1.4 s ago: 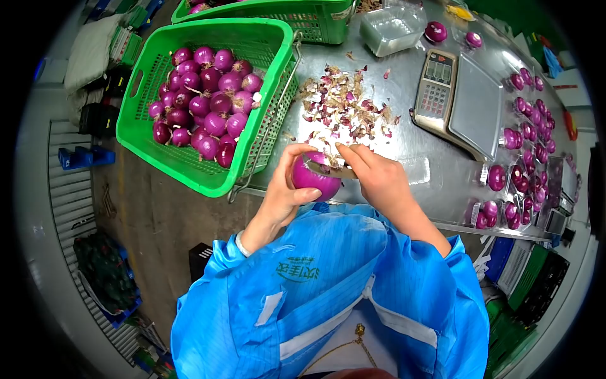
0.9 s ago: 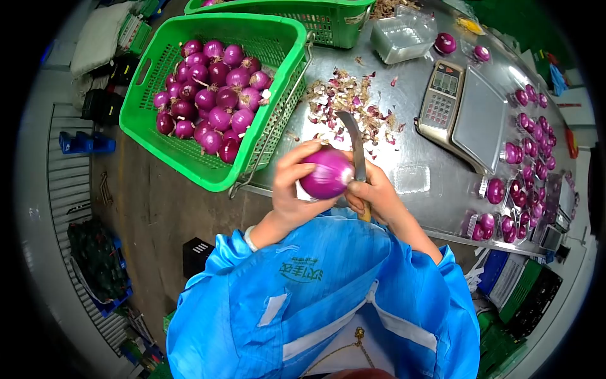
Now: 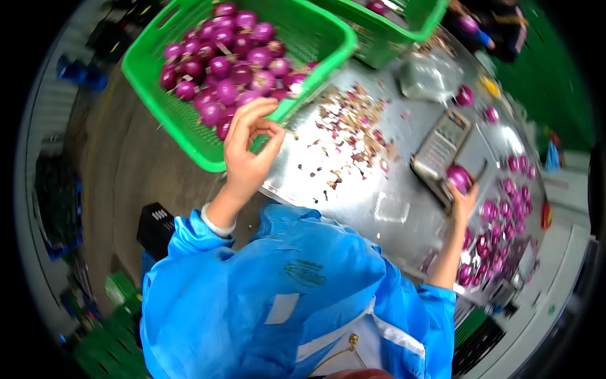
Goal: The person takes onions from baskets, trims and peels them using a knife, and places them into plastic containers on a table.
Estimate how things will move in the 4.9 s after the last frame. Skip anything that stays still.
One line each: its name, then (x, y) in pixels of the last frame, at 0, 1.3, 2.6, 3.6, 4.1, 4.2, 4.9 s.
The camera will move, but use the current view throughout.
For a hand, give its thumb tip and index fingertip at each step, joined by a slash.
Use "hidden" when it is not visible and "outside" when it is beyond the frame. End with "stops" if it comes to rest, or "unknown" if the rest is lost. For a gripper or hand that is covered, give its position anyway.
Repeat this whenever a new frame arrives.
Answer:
curved knife with wooden handle: (476, 178) (411, 175) (359, 181) (378, 181) (381, 191) (372, 185) (374, 179)
purple onion: (458, 179) (476, 190) stops
dark red onion: hidden (240, 132) (333, 170) (331, 143) (342, 159) (343, 162) (348, 183)
left hand: (280, 135)/(272, 106) (222, 140)/(243, 122) (343, 198)/(345, 143) (307, 124)/(341, 131) (328, 144)/(349, 142) (329, 149)/(352, 146) (350, 206)/(349, 172)
right hand: (448, 182)/(467, 174) (405, 180)/(409, 167) (372, 185)/(371, 159) (344, 186)/(372, 151) (392, 187)/(393, 166) (385, 189)/(381, 163) (349, 203)/(361, 165)

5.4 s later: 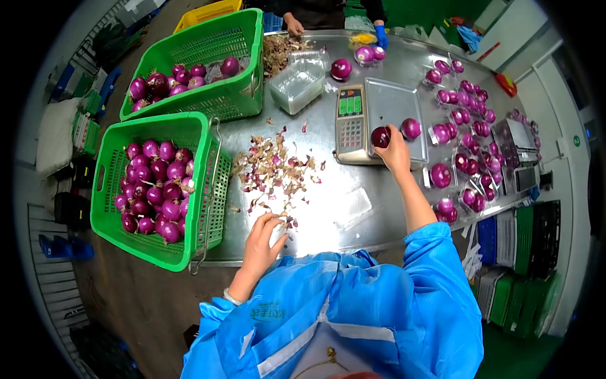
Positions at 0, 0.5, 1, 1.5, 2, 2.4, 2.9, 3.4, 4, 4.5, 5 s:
curved knife with wooden handle: (346, 170) (400, 146) (432, 132) (420, 141) (358, 196) (410, 198) (462, 200) (485, 211) (458, 194) (406, 201) (364, 214)
purple onion: (410, 129) (410, 129) (416, 128) (408, 149) (368, 201) (361, 202) (453, 185) (487, 190) (491, 187) (491, 187) hidden
dark red onion: (382, 137) (393, 130) (393, 130) (386, 141) (354, 211) (344, 213) (435, 179) (476, 179) (480, 178) (480, 178) hidden
clear plastic tray: (352, 208) (352, 208) (352, 208) (352, 208) (352, 208) (353, 208) (444, 184) (481, 187) (484, 183) (484, 183) hidden
left hand: (284, 236)/(280, 222) (338, 220)/(336, 211) (394, 147)/(388, 121) (392, 153)/(391, 129) (356, 221)/(354, 199) (338, 223)/(335, 217) (429, 190)/(431, 179) (471, 183)/(470, 175) (449, 190)/(452, 173) (391, 193)/(395, 172) (310, 210)/(314, 190)
right hand: (377, 146)/(389, 124) (374, 193)/(370, 176) (422, 137)/(431, 122) (410, 159)/(412, 140) (373, 209)/(367, 195) (375, 204)/(376, 199) (458, 196)/(459, 194) (489, 200)/(489, 199) (451, 202)/(448, 196) (398, 213)/(391, 211) (350, 215)/(348, 212)

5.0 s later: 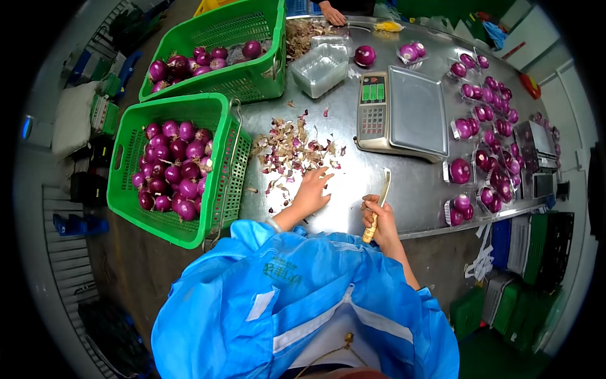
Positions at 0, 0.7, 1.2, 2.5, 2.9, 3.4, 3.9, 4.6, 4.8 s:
curved knife with wooden handle: (381, 203) (386, 177) (393, 209) (406, 223) (405, 225) (408, 225) stops
pile of onion peels: (289, 152) (284, 136) (285, 148) stops
left hand: (328, 195)/(333, 175) (300, 161)/(298, 154) (299, 213)/(295, 214) (294, 227)/(292, 224) (293, 225)/(292, 222) (298, 221)/(299, 215) (331, 106)/(326, 99) (322, 81)/(317, 81) (321, 80)/(317, 80)
right hand: (366, 203)/(365, 200) (376, 179)/(372, 179) (385, 224)/(389, 222) (398, 222)/(394, 229) (399, 222)/(395, 229) (400, 222)/(397, 227) stops

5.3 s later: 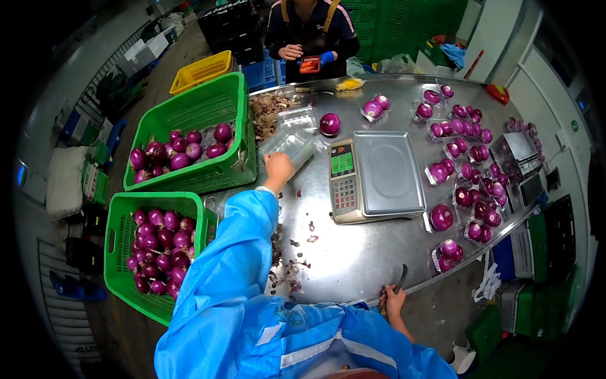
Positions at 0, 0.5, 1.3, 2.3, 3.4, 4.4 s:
curved knife with wooden handle: (397, 286) (394, 281) (397, 258) (299, 280) (275, 285) (259, 299)
clear plastic tray: (289, 149) (304, 161) (360, 270) stops
large purple onion: hidden hidden hidden hidden (239, 294) (236, 308)
left hand: (288, 165)/(286, 163) (296, 186)/(301, 186) (158, 268)/(151, 259) (141, 243)/(134, 227) (230, 299)/(237, 272) (242, 318)/(235, 288)
right hand: (388, 285)/(388, 290) (386, 279)/(385, 284) (387, 267)/(389, 261) (298, 286)/(298, 283) (278, 287)/(270, 279) (274, 295)/(256, 284)

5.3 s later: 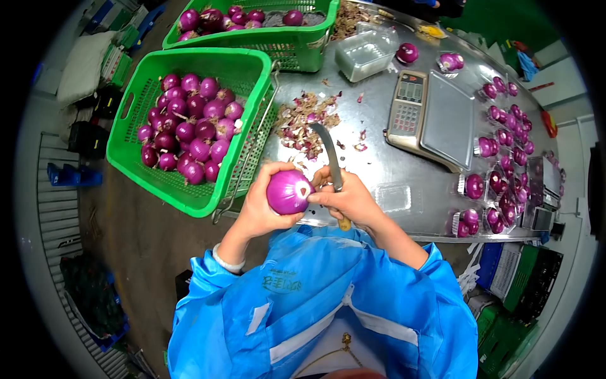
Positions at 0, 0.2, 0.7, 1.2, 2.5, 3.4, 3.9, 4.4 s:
curved knife with wooden handle: (335, 173) (346, 178) (341, 171) (362, 167) (355, 209) (395, 197) (405, 190) (363, 170)
large purple onion: (289, 191) (291, 187) (304, 194) (303, 184) (302, 196) (376, 198) (387, 192) hidden
left hand: (300, 214)/(290, 167) (300, 205)/(291, 167) (310, 210)/(307, 172) (316, 199)/(297, 162) (310, 221)/(281, 168) (342, 217)/(340, 178) (174, 144)/(166, 136) (143, 146)/(137, 137)
right hand: (309, 198)/(315, 188) (317, 207)/(317, 196) (316, 195)/(321, 189) (343, 183)/(347, 166) (364, 207)/(357, 183) (374, 209)/(385, 189) (389, 192)/(404, 186) (358, 182)/(358, 174)

